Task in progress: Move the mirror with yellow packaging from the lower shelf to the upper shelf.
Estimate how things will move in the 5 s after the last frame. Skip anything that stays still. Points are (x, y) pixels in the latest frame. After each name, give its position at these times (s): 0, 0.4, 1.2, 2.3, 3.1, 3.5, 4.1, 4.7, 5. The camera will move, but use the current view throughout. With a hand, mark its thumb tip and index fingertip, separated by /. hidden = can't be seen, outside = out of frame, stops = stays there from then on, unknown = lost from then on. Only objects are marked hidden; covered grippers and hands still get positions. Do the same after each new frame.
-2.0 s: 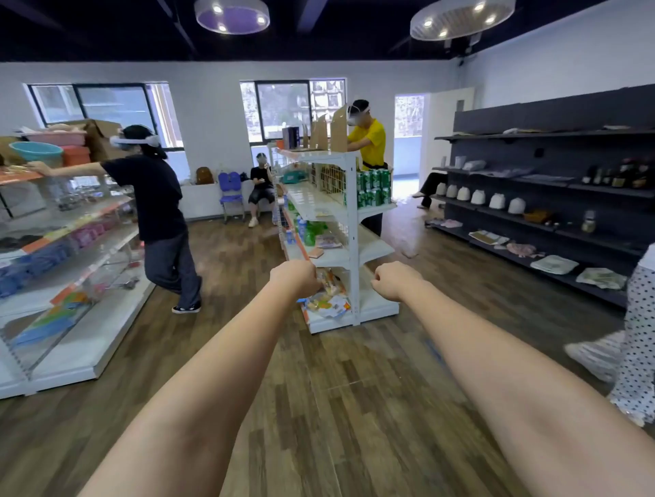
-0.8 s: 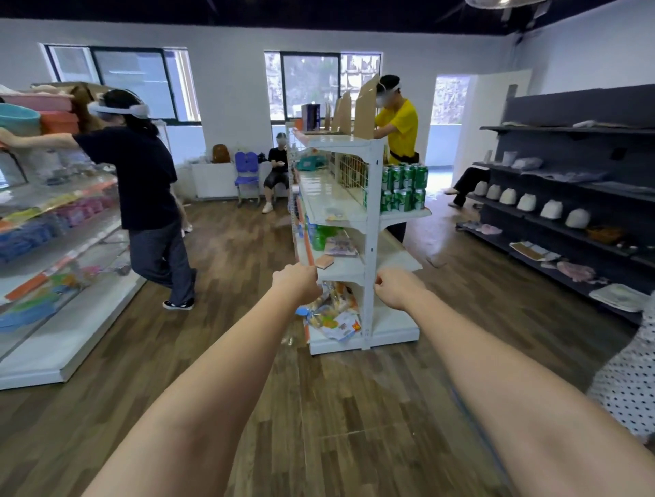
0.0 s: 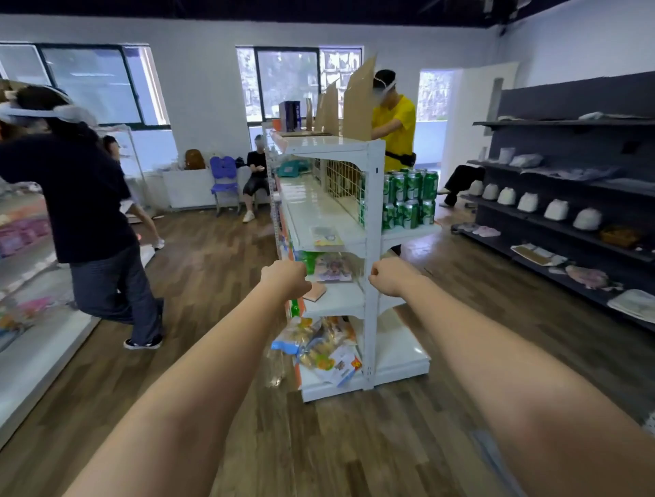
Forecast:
hand mirror in yellow packaging: (326, 237) (326, 237) (326, 237) (326, 237) (325, 239) (322, 230) (274, 221) (245, 219) (241, 208)
left hand: (309, 280)/(300, 280) (316, 241)/(308, 241) (312, 215)/(309, 212) (310, 233)/(307, 237) (310, 235)/(309, 236) (303, 230)/(302, 232) (251, 226)/(250, 228) (218, 221)/(218, 223) (217, 208)/(217, 209)
right hand: (374, 273)/(377, 278) (359, 234)/(360, 238) (341, 208)/(343, 210) (334, 232)/(336, 235) (324, 234)/(335, 232) (325, 224)/(327, 228) (277, 217)/(279, 219) (250, 214)/(255, 216) (246, 204)/(250, 205)

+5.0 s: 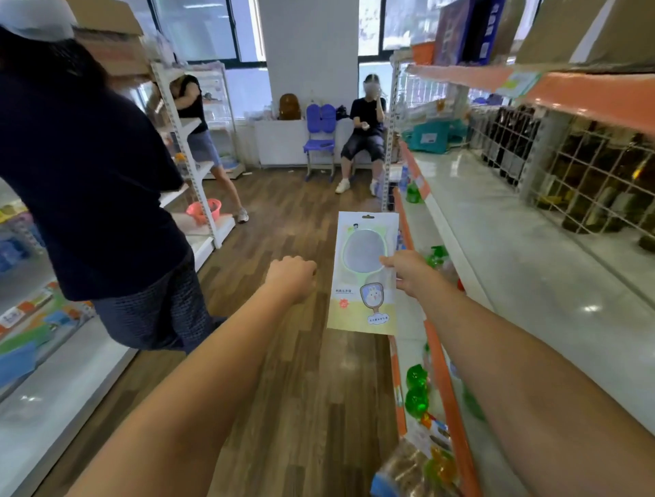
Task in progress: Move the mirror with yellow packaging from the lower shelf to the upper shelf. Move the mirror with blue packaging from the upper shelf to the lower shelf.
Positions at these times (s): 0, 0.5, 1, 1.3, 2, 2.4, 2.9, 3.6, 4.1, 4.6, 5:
hand mirror in yellow packaging: (364, 272) (360, 232) (391, 208) (430, 193) (473, 194) (474, 191) (467, 188) (467, 201) stops
left hand: (308, 272)/(309, 270) (316, 223)/(316, 222) (358, 208)/(359, 210) (402, 192)/(405, 191) (455, 183)/(457, 187) (471, 171)/(472, 177) (478, 179)/(479, 184) (474, 190)/(478, 192) (468, 193)/(475, 190) (443, 171)/(451, 166) (408, 152)/(412, 148)
right hand: (377, 258)/(384, 256) (370, 224)/(378, 224) (404, 207)/(410, 211) (445, 191)/(450, 197) (488, 194)/(493, 202) (486, 190)/(491, 199) (485, 191)/(484, 194) (496, 201)/(500, 208) (491, 206)/(496, 212) (465, 173)/(472, 175) (429, 153)/(434, 154)

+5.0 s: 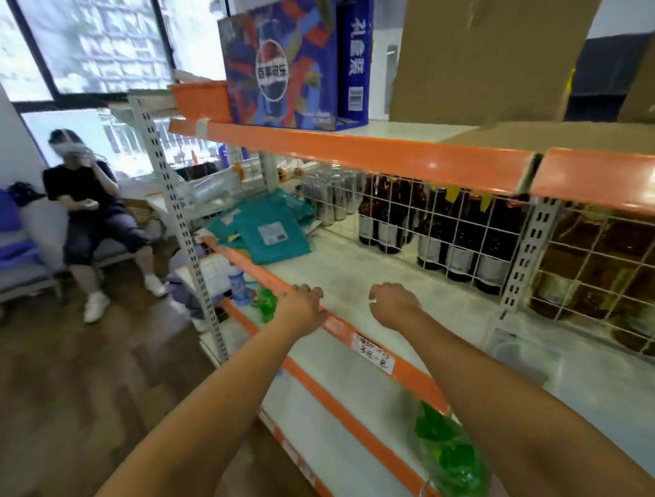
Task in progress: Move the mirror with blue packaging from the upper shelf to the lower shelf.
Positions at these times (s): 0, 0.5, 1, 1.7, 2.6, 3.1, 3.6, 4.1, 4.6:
mirror in teal-blue pouch with white label: (271, 232) (271, 232) (271, 232) (279, 238) (292, 226) (326, 240) (350, 296) (380, 470) outside
left hand: (327, 308)/(319, 291) (247, 290)/(242, 282) (243, 253)/(239, 247) (246, 244)/(245, 244) (258, 225)/(262, 231) (296, 232)/(300, 235) (332, 270)/(342, 268) (373, 381)/(393, 380) outside
right hand: (374, 297)/(372, 289) (294, 281)/(296, 276) (286, 242)/(289, 240) (292, 232)/(307, 229) (312, 223)/(311, 227) (352, 244)/(349, 245) (377, 316)/(372, 316) outside outside

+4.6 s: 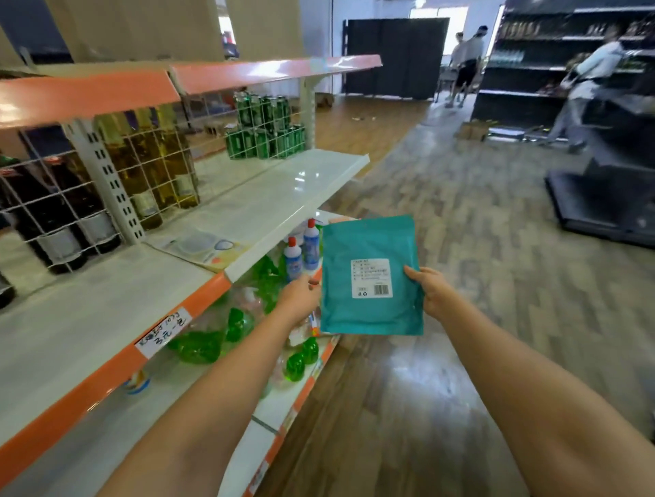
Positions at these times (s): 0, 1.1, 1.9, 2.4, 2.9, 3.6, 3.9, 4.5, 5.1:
mirror in teal-blue pouch with white label: (372, 276) (375, 298) (405, 296) (429, 258) (439, 236) (438, 200) (435, 183) (398, 159) (356, 140)
left hand: (318, 283)/(316, 285) (357, 303)/(357, 304) (357, 287)/(354, 290) (384, 247)/(378, 251) (399, 223)/(393, 226) (404, 192)/(399, 194) (405, 179)/(400, 181) (371, 152)/(367, 156) (335, 137)/(334, 146)
right hand: (400, 270)/(397, 274) (363, 282)/(367, 296) (424, 291)/(429, 294) (449, 252)/(451, 253) (458, 224)/(458, 228) (456, 189)/(457, 193) (450, 170)/(451, 173) (407, 149)/(408, 152) (362, 133)/(363, 135)

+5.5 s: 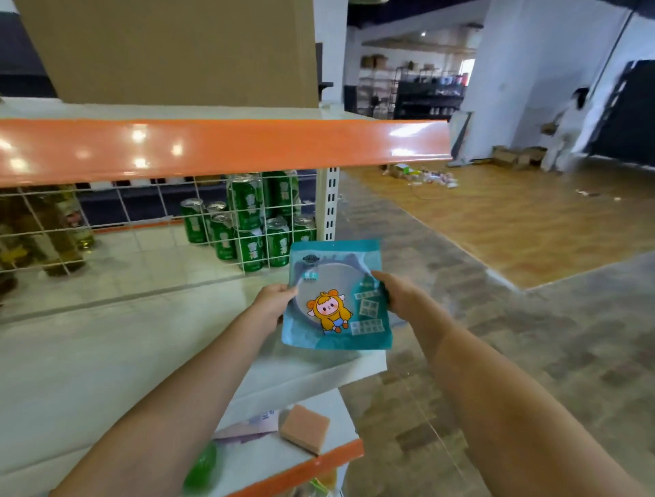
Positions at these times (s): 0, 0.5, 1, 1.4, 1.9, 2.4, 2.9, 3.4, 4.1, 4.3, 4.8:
mirror in teal-blue pouch with white label: (337, 295) (317, 319) (318, 323) (315, 325) (315, 325) (315, 325) hidden hidden hidden hidden hidden
left hand: (297, 289)/(299, 295) (272, 314)/(272, 325) (270, 322)/(260, 326) (271, 322)/(251, 319) (226, 342)/(209, 332) outside outside unknown
right hand: (369, 275)/(368, 286) (368, 291)/(364, 294) (374, 301)/(370, 305) (373, 296)/(368, 303) (283, 298)/(278, 291) (68, 371)/(68, 356) outside outside unknown

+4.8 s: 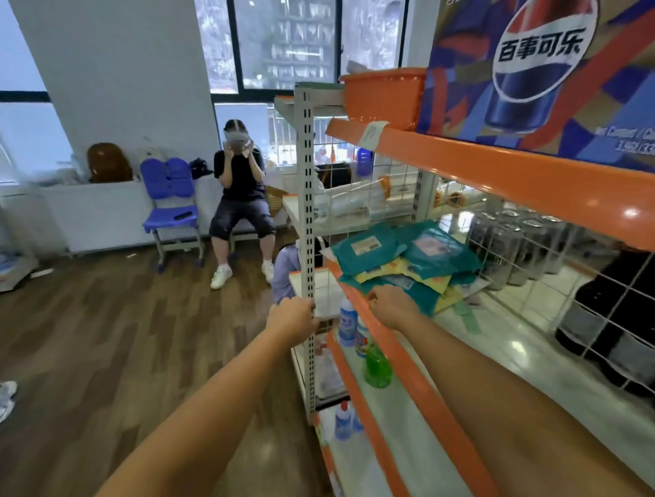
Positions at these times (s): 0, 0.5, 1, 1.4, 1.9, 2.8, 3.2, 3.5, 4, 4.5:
mirror in teal-blue pouch with cream label: (365, 249) (365, 249) (365, 249) (363, 253) (375, 249) (398, 333) (373, 376) (336, 421) (318, 449) (303, 453)
left hand: (319, 311)/(312, 309) (336, 267)/(331, 263) (335, 256)/(333, 253) (330, 252)/(332, 249) (328, 251)/(335, 246) (353, 299)/(363, 297) (345, 332)/(351, 337) (320, 372)/(321, 388) (299, 421)/(310, 436) (280, 434)/(295, 435)
right hand: (373, 295)/(374, 297) (387, 244)/(386, 248) (389, 236)/(398, 237) (380, 238)/(390, 242) (399, 243)/(401, 244) (429, 353)/(436, 352) (401, 413)/(405, 408) (355, 461)/(359, 458) (328, 490)/(341, 494) outside

